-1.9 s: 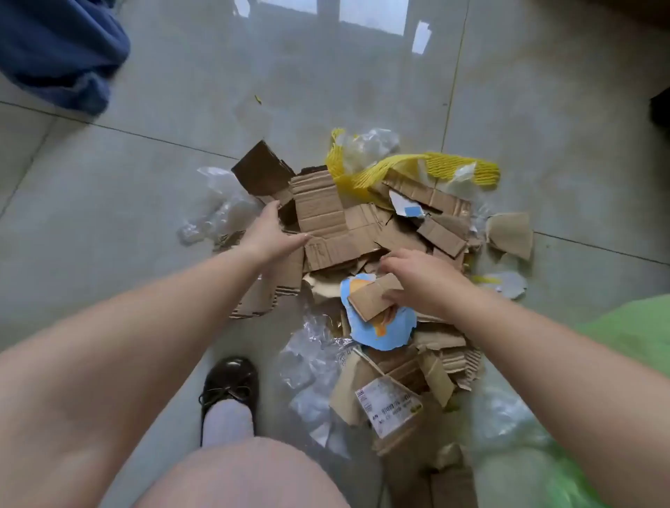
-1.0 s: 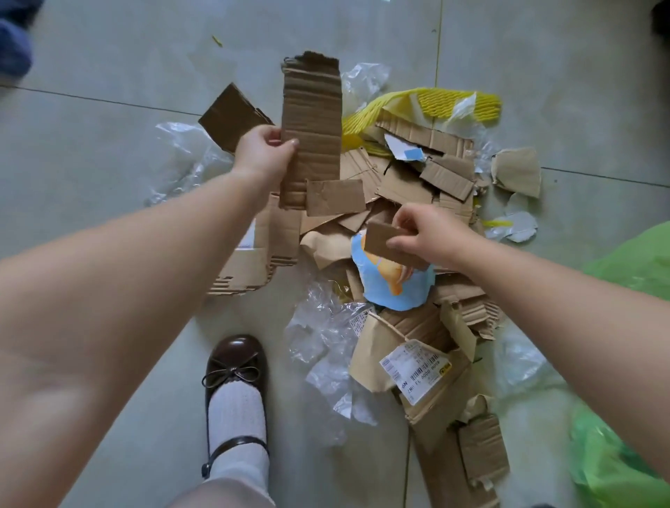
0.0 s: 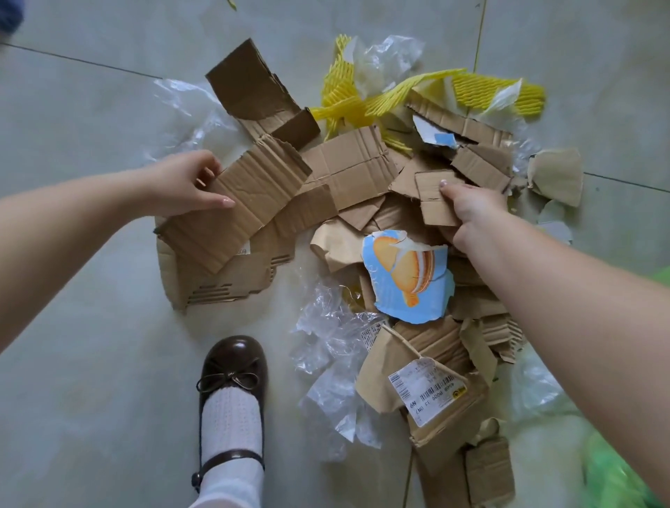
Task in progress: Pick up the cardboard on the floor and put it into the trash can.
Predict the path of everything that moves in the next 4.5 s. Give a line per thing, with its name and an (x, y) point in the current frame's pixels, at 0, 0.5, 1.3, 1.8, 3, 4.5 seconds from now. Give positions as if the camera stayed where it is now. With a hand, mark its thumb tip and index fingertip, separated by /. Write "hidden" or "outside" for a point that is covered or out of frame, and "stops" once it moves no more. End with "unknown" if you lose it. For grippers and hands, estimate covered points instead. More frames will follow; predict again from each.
long corrugated cardboard strip with scraps: (239, 204) (231, 56) outside (303, 152) (353, 19) outside
bunch of small cardboard rectangles: (438, 197) (526, 212) (621, 260) (490, 218) (651, 304) outside
left hand: (238, 203)/(226, 182) (242, 67)/(233, 38) outside (304, 147)/(301, 142) (371, 13)/outside outside
right hand: (430, 179)/(441, 183) (522, 195)/(521, 206) (618, 231)/(619, 252) (497, 202)/(498, 211) (662, 269)/(666, 284) outside

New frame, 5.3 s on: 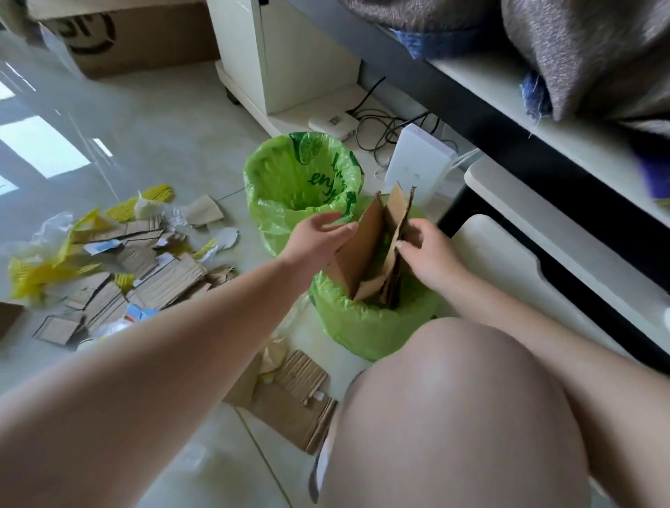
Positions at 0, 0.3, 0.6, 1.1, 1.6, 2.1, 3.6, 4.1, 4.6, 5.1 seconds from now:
torn cardboard scraps with blue printed piece: hidden hidden hidden (176, 330) (185, 326) (192, 320) (98, 330) (106, 305) (85, 307) outside
cardboard bunch with white shipping label: (212, 364) (212, 364) (212, 364) (212, 364) (216, 354) (245, 297) (168, 267) (173, 269) (171, 260) (117, 206)
left hand: (357, 224)/(342, 211) (257, 217)/(248, 206) (176, 274)/(173, 265) (168, 349)/(155, 338) (166, 340)/(179, 331) (185, 340)/(184, 309) (79, 329)/(77, 334) (85, 296)/(77, 308) (60, 299)/(57, 308) outside
right hand: (398, 240)/(406, 219) (361, 175)/(364, 153) (230, 285)/(234, 265) (217, 354)/(236, 319) (215, 350)/(231, 338) (242, 285)/(251, 276) (150, 242)/(165, 252) (153, 254)/(177, 255) (160, 245)/(172, 244) (117, 188)/(118, 187)

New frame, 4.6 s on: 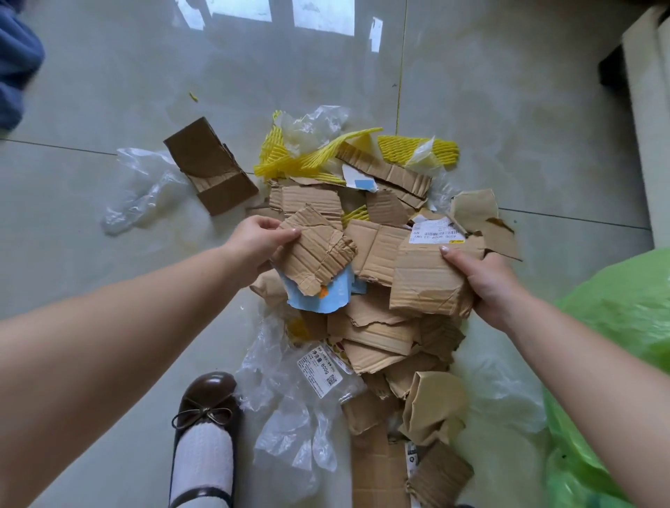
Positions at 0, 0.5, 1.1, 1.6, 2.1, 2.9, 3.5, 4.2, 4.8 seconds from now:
torn cardboard scraps with blue printed piece: (314, 249) (222, 213) (213, 178) (227, 161) (244, 153) (458, 43) hidden outside outside
cardboard bunch with white shipping label: (432, 272) (470, 193) (377, 212) (376, 217) (374, 215) outside hidden outside outside
left hand: (302, 228)/(289, 227) (198, 205)/(200, 208) (196, 173)/(198, 178) (207, 156)/(217, 157) (226, 144)/(226, 153) outside/(421, 2) unknown
right hand: (438, 247)/(443, 248) (487, 167)/(487, 164) (383, 197)/(387, 204) (389, 199)/(393, 208) (385, 196)/(391, 206) outside unknown

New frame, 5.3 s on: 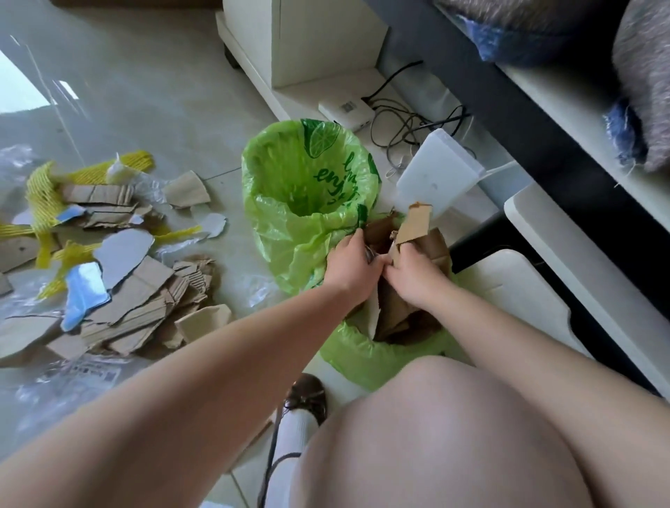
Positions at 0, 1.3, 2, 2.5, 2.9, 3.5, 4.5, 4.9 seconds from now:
torn cardboard scraps with blue printed piece: (368, 293) (342, 287) stops
cardboard bunch with white shipping label: (406, 283) (303, 299) stops
folded tan cardboard with scraps: (204, 325) (207, 334) (221, 315) (131, 293) (130, 291) (99, 295) (51, 304) (29, 283)
square ribbed cardboard with scraps: hidden (251, 377) (264, 392) (236, 347) (238, 351) (228, 313) (173, 294) (190, 302)
left hand: (385, 254)/(361, 237) (187, 340)/(188, 308) (208, 316)/(205, 308) (127, 293)/(118, 299) (128, 282)/(105, 290) (94, 290)/(72, 292) (42, 302)/(24, 306) (23, 284)/(4, 286)
right hand: (380, 261)/(396, 252) (248, 383)/(257, 355) (250, 390)/(260, 377) (231, 342)/(240, 342) (228, 347)/(238, 333) (225, 306)/(227, 308) (162, 285)/(188, 273) (184, 297)/(191, 288)

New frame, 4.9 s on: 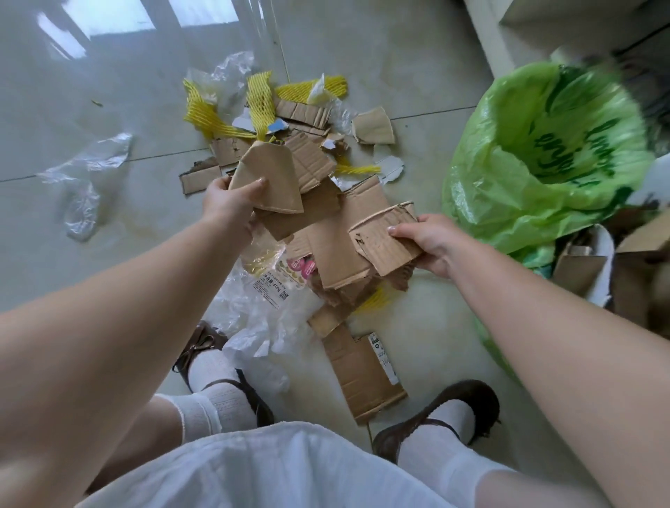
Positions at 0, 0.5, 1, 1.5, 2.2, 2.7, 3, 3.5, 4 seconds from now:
folded tan cardboard with scraps: (269, 180) (418, 101) outside outside outside (659, 303) (624, 288) (626, 297) (626, 297)
square ribbed cardboard with scraps: (385, 239) outside outside outside outside outside outside outside outside
left hand: (267, 180)/(245, 178) (397, 113)/(389, 98) outside outside outside outside (649, 317)/(664, 257) (599, 292)/(589, 246) (368, 298)/(360, 270)
right hand: (385, 233)/(393, 227) (666, 243)/outside outside outside outside outside (650, 279)/outside outside (401, 372)/(418, 336)

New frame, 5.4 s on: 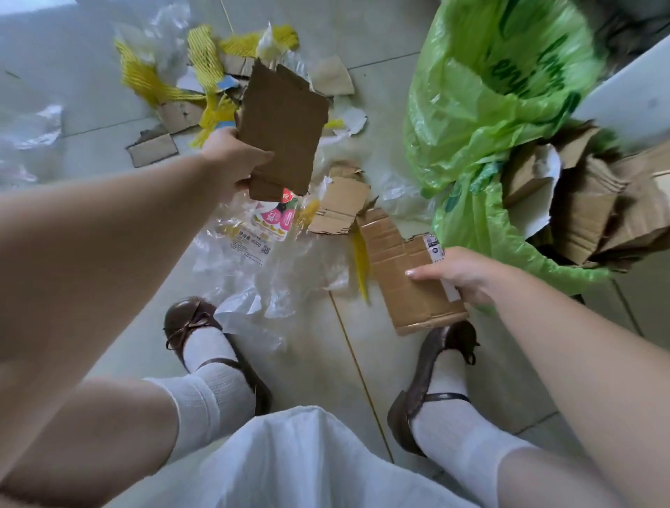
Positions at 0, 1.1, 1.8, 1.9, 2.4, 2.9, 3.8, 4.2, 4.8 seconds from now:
dark rectangular cardboard stack: (283, 128) (219, 91) (135, 133) (145, 143) (168, 141) (139, 106) outside outside outside
notched taped cardboard with label strip: (414, 278) (328, 202) (353, 138) (345, 143) (324, 169) (304, 147) (382, 18) outside outside
left hand: (274, 155)/(264, 144) (217, 121)/(209, 110) (137, 142)/(133, 145) (146, 151)/(142, 156) (164, 149)/(160, 151) (134, 115)/(133, 115) outside outside outside/(664, 83)
right hand: (407, 279)/(407, 275) (323, 197)/(337, 197) (363, 135)/(360, 135) (355, 142)/(351, 143) (327, 163)/(329, 165) (317, 144)/(309, 143) (402, 15)/(398, 19) outside outside

